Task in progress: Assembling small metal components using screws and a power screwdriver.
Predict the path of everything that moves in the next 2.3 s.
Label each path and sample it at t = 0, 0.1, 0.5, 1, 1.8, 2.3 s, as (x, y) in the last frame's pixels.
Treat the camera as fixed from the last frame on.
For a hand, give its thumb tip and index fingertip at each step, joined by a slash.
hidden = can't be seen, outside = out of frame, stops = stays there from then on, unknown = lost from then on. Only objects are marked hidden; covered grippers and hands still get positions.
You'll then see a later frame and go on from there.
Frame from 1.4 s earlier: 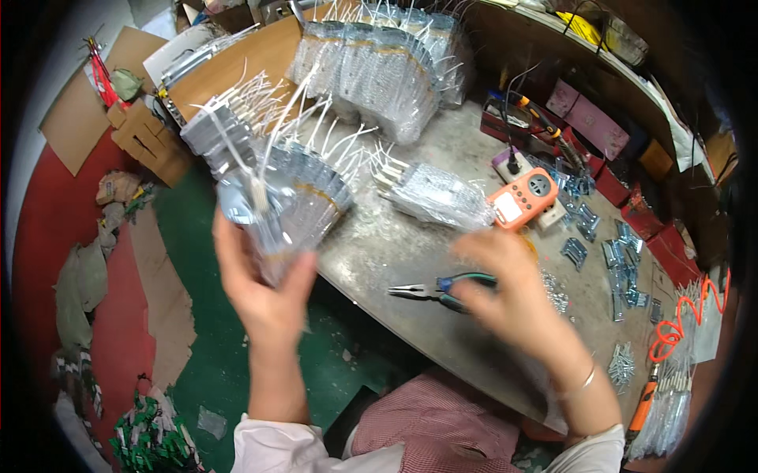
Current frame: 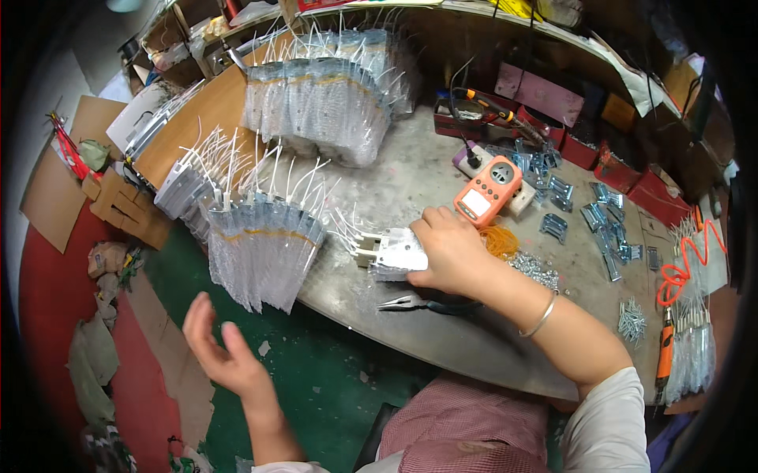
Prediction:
bubble-wrapped component with white wires: (406, 250) (418, 247) (546, 319) (556, 328) (572, 397) (573, 387)
small metal bracket: (614, 268) (614, 268) (614, 268) (609, 260) (588, 361) (581, 350)
left hand: (227, 324)/(206, 303) (277, 336)/(262, 316) (510, 378)/(482, 294) (553, 327)/(540, 293) (579, 380)/(575, 381) (558, 347)/(568, 371)
right hand: (419, 273)/(419, 231) (424, 269)/(427, 223) (511, 346)/(548, 294) (601, 274)/(609, 266) (588, 366)/(591, 344) (630, 343)/(639, 340)

